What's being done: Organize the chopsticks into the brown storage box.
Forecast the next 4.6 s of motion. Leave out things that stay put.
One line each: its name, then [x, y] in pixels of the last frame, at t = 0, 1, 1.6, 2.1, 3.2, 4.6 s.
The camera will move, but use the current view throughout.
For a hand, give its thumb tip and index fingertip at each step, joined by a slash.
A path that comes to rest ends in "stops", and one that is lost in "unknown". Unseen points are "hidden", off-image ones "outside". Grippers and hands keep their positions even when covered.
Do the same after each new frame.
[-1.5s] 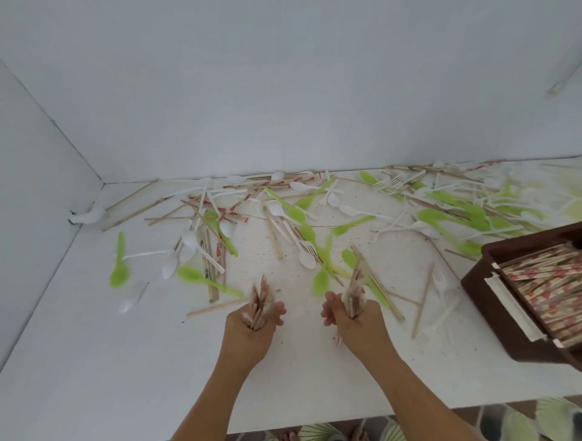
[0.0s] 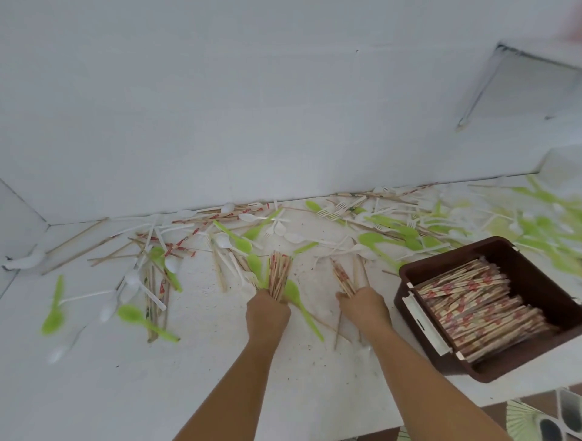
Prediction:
bundle of wooden chopsticks: [276, 280] [207, 333] [169, 323] [221, 255] [191, 260] [189, 249]
bundle of wooden chopsticks: [346, 286] [326, 312] [324, 278] [278, 298] [247, 270] [288, 286]
left hand: [282, 300]/[275, 301] [218, 343]/[211, 352] [183, 309]/[198, 309] [232, 269]/[229, 270] [202, 263]/[199, 264] [194, 268]/[195, 269]
right hand: [341, 294]/[352, 304] [328, 319]/[330, 315] [312, 281]/[322, 300] [262, 299]/[263, 295] [244, 274]/[253, 273] [278, 292]/[280, 298]

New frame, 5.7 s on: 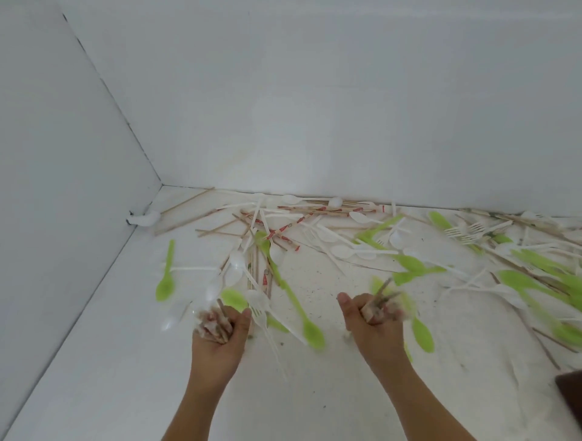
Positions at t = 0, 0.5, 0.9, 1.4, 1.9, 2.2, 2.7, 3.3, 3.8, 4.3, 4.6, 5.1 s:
bundle of wooden chopsticks: [216, 324] [234, 273] [244, 248] [247, 247] [256, 247] [251, 243] [226, 250] [199, 251] [220, 265] [202, 238] [216, 214] [281, 226]
bundle of wooden chopsticks: [382, 307] [341, 268] [284, 255] [275, 249] [313, 245] [275, 255] [318, 296] [311, 262] [296, 262] [270, 258] [271, 264] [323, 204]
left hand: [247, 312]/[237, 334] [256, 272]/[256, 267] [250, 281]/[247, 275] [246, 272]/[245, 268] [245, 270]/[246, 266] [246, 273]/[246, 267] [236, 259]/[236, 262] [211, 244]/[222, 253] [248, 270]/[239, 279] [220, 238]/[211, 261] [232, 215]/[223, 236] [261, 229]/[276, 226]
right hand: [346, 293]/[359, 325] [324, 280]/[314, 269] [290, 278]/[289, 285] [282, 277]/[281, 276] [319, 273]/[317, 272] [286, 275]/[286, 276] [302, 303]/[293, 300] [299, 280]/[297, 268] [271, 261]/[275, 285] [274, 272]/[280, 266] [274, 271]/[281, 269] [328, 212]/[333, 215]

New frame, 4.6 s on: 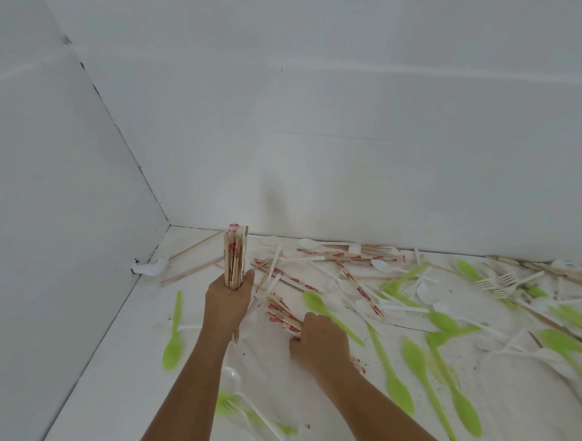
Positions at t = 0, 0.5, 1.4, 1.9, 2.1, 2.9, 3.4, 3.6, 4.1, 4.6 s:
bundle of wooden chopsticks: [235, 268] [300, 276] [297, 242] [260, 236] [229, 241] [155, 340] [188, 248] [209, 253] [213, 248] [215, 236]
bundle of wooden chopsticks: [293, 324] [345, 252] [396, 263] [411, 288] [402, 291] [286, 309] [218, 311] [234, 315] [265, 255] [246, 283]
left hand: [251, 270]/[242, 293] [279, 279]/[294, 275] [298, 262]/[298, 251] [281, 243]/[275, 253] [257, 232]/[258, 238] [186, 333]/[183, 357] [185, 274]/[189, 268] [202, 269]/[202, 263] [203, 269]/[202, 270] [209, 253]/[202, 252]
right hand: [297, 333]/[304, 329] [351, 262]/[356, 264] [389, 270]/[388, 283] [391, 277]/[388, 288] [378, 280]/[374, 284] [267, 316]/[283, 342] [230, 320]/[223, 312] [253, 317]/[247, 312] [267, 261]/[265, 264] [263, 279]/[258, 274]

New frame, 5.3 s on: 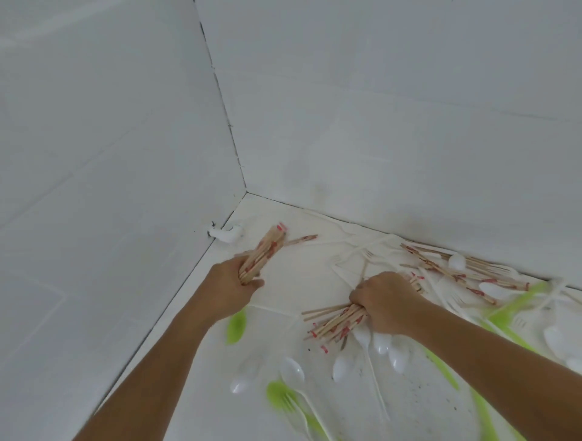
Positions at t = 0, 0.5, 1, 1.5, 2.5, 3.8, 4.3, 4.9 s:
bundle of wooden chopsticks: [260, 256] [258, 281] [271, 264] [347, 279] [464, 287] [498, 270] [494, 276] [484, 277]
bundle of wooden chopsticks: [350, 316] [356, 320] [358, 325] [575, 340] [573, 276] [552, 348] outside outside
left hand: [259, 279]/[256, 274] [253, 305]/[251, 292] [276, 288]/[279, 282] [349, 307]/[352, 303] [445, 284]/[456, 278] [478, 272]/[496, 262] [468, 280]/[490, 277] [466, 278]/[475, 274]
right hand: [369, 310]/[361, 307] [370, 317]/[350, 307] [383, 326]/[361, 317] [521, 329]/[512, 337] [564, 296]/[566, 293] outside/[562, 352] outside outside/[577, 299]

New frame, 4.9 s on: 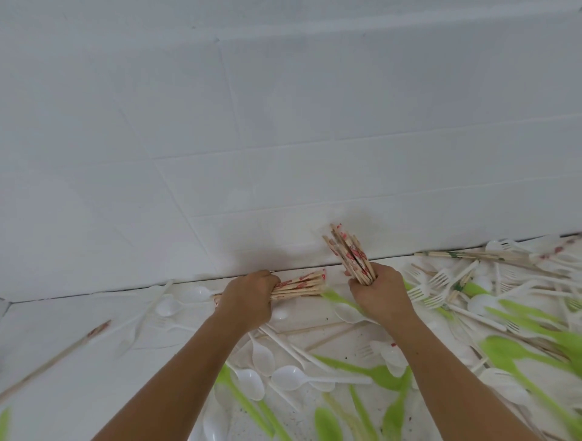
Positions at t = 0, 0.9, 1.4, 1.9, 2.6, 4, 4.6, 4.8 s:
bundle of wooden chopsticks: [286, 287] [294, 291] [292, 280] [282, 238] [157, 242] outside outside outside
bundle of wooden chopsticks: [353, 257] [386, 269] [332, 328] [327, 332] [422, 278] outside outside outside
left hand: [270, 297]/[280, 287] [290, 306]/[284, 288] [276, 301]/[284, 292] [273, 270]/[276, 263] [170, 299]/[170, 294] outside outside outside
right hand: [357, 282]/[347, 278] [376, 286]/[374, 292] [359, 339]/[340, 327] [357, 340]/[351, 329] [433, 327]/[425, 334] outside outside outside

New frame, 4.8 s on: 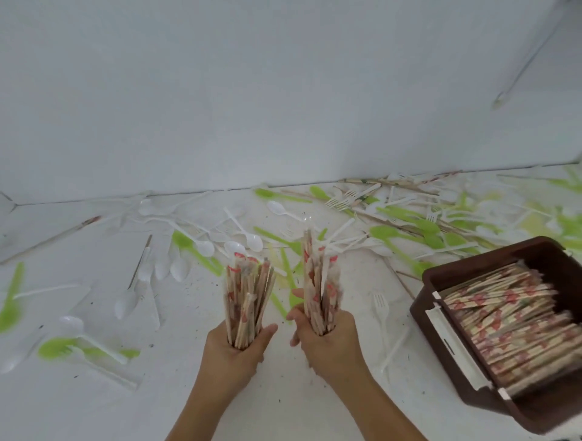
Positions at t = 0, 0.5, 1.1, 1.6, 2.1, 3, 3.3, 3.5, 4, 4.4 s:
bundle of wooden chopsticks: [246, 305] [294, 251] [405, 183] [529, 280] [534, 290] [530, 248] stops
bundle of wooden chopsticks: [321, 291] [424, 258] outside [541, 336] outside outside stops
single wooden chopstick: hidden hidden hidden hidden hidden [468, 223] [468, 223] [468, 223] [468, 214] [503, 197]
left hand: [271, 327]/[258, 346] [324, 272]/[310, 293] [428, 219]/[400, 224] [528, 300]/[519, 270] [530, 305]/[533, 279] [433, 230]/[435, 225] [432, 233]/[438, 220] [438, 227]/[434, 218] [434, 234]/[430, 226] [432, 230]/[427, 229]
right hand: [297, 315]/[292, 320] [371, 259]/[388, 283] [560, 246]/outside [556, 367]/[505, 321] outside/[568, 330] [485, 234]/[483, 235] [498, 231]/[490, 236] [477, 231]/[482, 236] [491, 224]/[490, 231] [509, 214]/[497, 208]

